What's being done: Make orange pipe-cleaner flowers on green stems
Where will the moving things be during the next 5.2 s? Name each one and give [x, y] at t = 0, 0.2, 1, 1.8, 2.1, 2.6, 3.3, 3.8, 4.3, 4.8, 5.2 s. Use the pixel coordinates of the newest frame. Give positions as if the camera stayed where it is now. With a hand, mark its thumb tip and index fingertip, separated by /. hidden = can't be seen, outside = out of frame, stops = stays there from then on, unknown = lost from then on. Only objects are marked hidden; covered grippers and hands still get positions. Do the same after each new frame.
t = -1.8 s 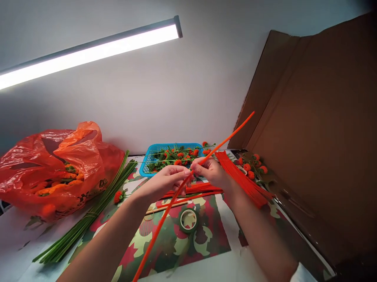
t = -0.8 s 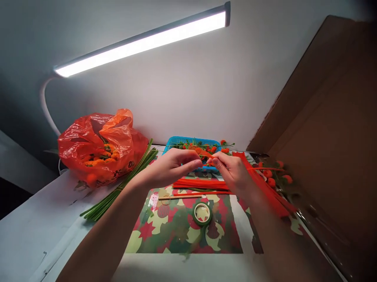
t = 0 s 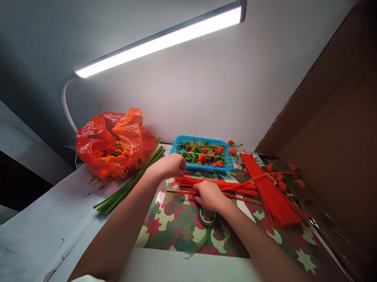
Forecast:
orange pipe cleaner: [243, 184] [243, 184] [245, 182] [261, 175] [256, 172] [253, 180] [257, 183] [266, 182] [261, 172] [259, 177] [261, 180]
wooden stick: [187, 193] [189, 190] [193, 191] [211, 172] [206, 172] [219, 138] [225, 140] [235, 184] [215, 166] [227, 146] [232, 190]
left hand: [181, 177]/[184, 173] [181, 177]/[184, 174] [180, 177]/[183, 176] [179, 175]/[176, 171] [201, 172]/[194, 177] [207, 150]/[202, 152] [209, 149]/[203, 155] [215, 171]/[205, 172] [214, 168]/[204, 170] [212, 152]/[202, 157] [218, 177]/[207, 178]
right hand: [195, 197]/[196, 194] [196, 196]/[195, 193] [197, 190]/[199, 191] [221, 174]/[224, 178] [218, 173]/[220, 176] [213, 161]/[213, 169] [211, 164]/[216, 174] [222, 170]/[220, 176] [214, 167]/[214, 174] [216, 160]/[214, 166] [217, 180]/[217, 183]

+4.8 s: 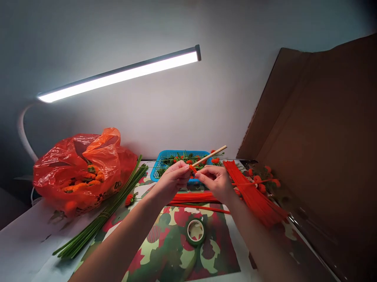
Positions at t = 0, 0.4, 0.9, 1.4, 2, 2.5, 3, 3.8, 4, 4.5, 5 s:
orange pipe cleaner: [236, 185] [239, 187] [234, 178] [230, 184] [233, 191] [231, 178] [221, 182] [206, 172] [200, 168] [200, 192] [194, 161]
wooden stick: [204, 159] [213, 203] [208, 179] [203, 158] [214, 201] [213, 188] [212, 174] [203, 162] [205, 159] [202, 194] [198, 155]
left hand: [192, 166]/[183, 173] [199, 191]/[190, 193] [195, 176]/[190, 184] [194, 165]/[193, 177] [202, 195]/[187, 201] [194, 172]/[189, 184] [194, 175]/[186, 187] [193, 167]/[190, 180] [192, 166]/[191, 180] [198, 192]/[185, 200] [189, 162]/[189, 174]
right hand: [196, 174]/[196, 180] [200, 193]/[201, 196] [198, 176]/[197, 180] [199, 169]/[198, 174] [204, 194]/[202, 198] [198, 172]/[197, 176] [197, 180]/[200, 187] [200, 171]/[197, 175] [199, 170]/[198, 178] [207, 189]/[203, 195] [202, 169]/[197, 169]

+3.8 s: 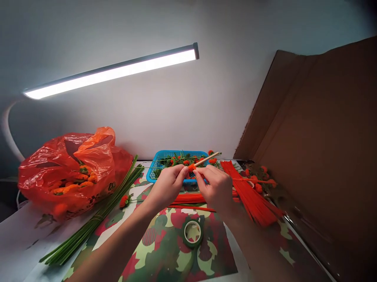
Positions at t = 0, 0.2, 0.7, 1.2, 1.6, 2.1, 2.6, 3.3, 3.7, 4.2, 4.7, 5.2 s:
orange pipe cleaner: [203, 172] [197, 168] [198, 193] [191, 162] [198, 194] [191, 164] [191, 185] [196, 179] [191, 173] [193, 186] [189, 164] [194, 183]
wooden stick: [200, 162] [203, 160] [199, 195] [196, 155] [211, 196] [197, 160] [193, 185] [206, 178] [194, 172] [202, 185] [193, 161] [202, 183]
left hand: [190, 167]/[188, 180] [190, 167]/[188, 181] [195, 192]/[182, 202] [186, 162]/[186, 174] [194, 189]/[184, 200] [187, 165]/[186, 176] [187, 183]/[178, 195] [190, 177]/[186, 190] [187, 174]/[180, 186] [187, 182]/[181, 197] [186, 164]/[182, 176] [187, 181]/[181, 195]
right hand: [197, 171]/[194, 175] [197, 170]/[195, 179] [204, 190]/[201, 195] [199, 169]/[195, 170] [199, 186]/[202, 188] [198, 169]/[194, 169] [195, 180]/[196, 184] [199, 181]/[201, 186] [197, 173]/[196, 178] [196, 183]/[199, 185] [199, 168]/[194, 169] [200, 179]/[202, 185]

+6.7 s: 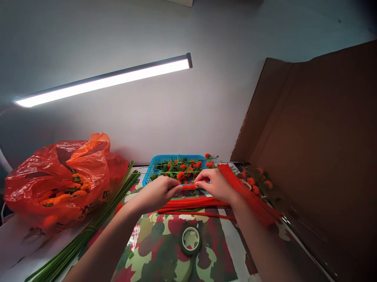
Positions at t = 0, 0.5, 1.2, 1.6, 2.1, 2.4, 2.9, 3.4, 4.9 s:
orange pipe cleaner: [189, 187] [192, 169] [196, 169] [198, 174] [201, 175] [203, 177] [199, 178] [198, 177] [196, 179]
wooden stick: [193, 186] [195, 167] [200, 166] [203, 171] [206, 172] [208, 175] [206, 176] stops
left hand: [183, 187]/[176, 200] [186, 174]/[181, 188] [188, 177]/[188, 185] [190, 180]/[189, 190] [192, 181]/[189, 194] [194, 182]/[192, 195] [187, 183]/[188, 184] [185, 183]/[186, 185] [184, 183]/[184, 184]
right hand: [196, 183]/[195, 187] [200, 169]/[196, 170] [204, 166]/[198, 166] [207, 169]/[202, 170] [209, 174]/[211, 182] [210, 176]/[210, 184] [208, 179]/[204, 175] [206, 176]/[201, 176] [206, 179]/[203, 174]

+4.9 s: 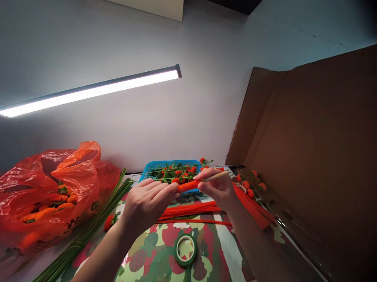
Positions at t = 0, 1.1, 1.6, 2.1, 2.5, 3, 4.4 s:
orange pipe cleaner: [188, 186] [190, 184] [188, 181] [187, 181] [187, 181] [188, 183] [187, 173]
wooden stick: [197, 183] [197, 180] [194, 178] [193, 178] [193, 178] [195, 180] [190, 170]
left hand: [177, 191]/[176, 191] [179, 190]/[178, 190] [178, 187]/[176, 188] [178, 187]/[176, 186] [177, 188]/[176, 185] [177, 188]/[176, 187] [179, 177]/[177, 192]
right hand: [198, 185]/[195, 180] [198, 181]/[200, 183] [196, 177]/[198, 181] [195, 176]/[195, 179] [196, 176]/[195, 183] [195, 178]/[198, 188] [197, 173]/[195, 177]

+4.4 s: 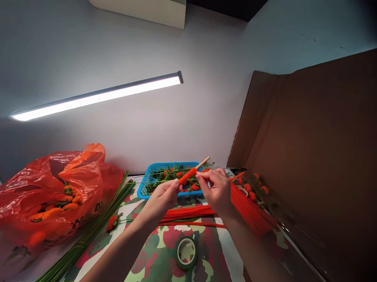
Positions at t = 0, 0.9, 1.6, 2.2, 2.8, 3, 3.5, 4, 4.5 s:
orange pipe cleaner: [188, 175] [190, 197] [193, 181] [191, 202] [192, 178] [195, 181] [189, 200] [193, 176] [193, 216]
wooden stick: [191, 172] [196, 196] [195, 178] [194, 202] [194, 176] [198, 179] [191, 199] [195, 174] [196, 216]
left hand: [181, 179]/[179, 193] [180, 196]/[174, 213] [186, 185]/[181, 201] [183, 200]/[177, 215] [187, 181]/[186, 195] [186, 187]/[183, 201] [183, 201]/[175, 213] [186, 181]/[183, 194] [184, 210]/[172, 225]
right hand: [199, 175]/[197, 179] [202, 182]/[207, 189] [202, 172]/[205, 179] [200, 197]/[204, 197] [201, 171]/[201, 176] [204, 176]/[206, 181] [198, 192]/[199, 196] [204, 169]/[203, 173] [202, 214]/[203, 213]

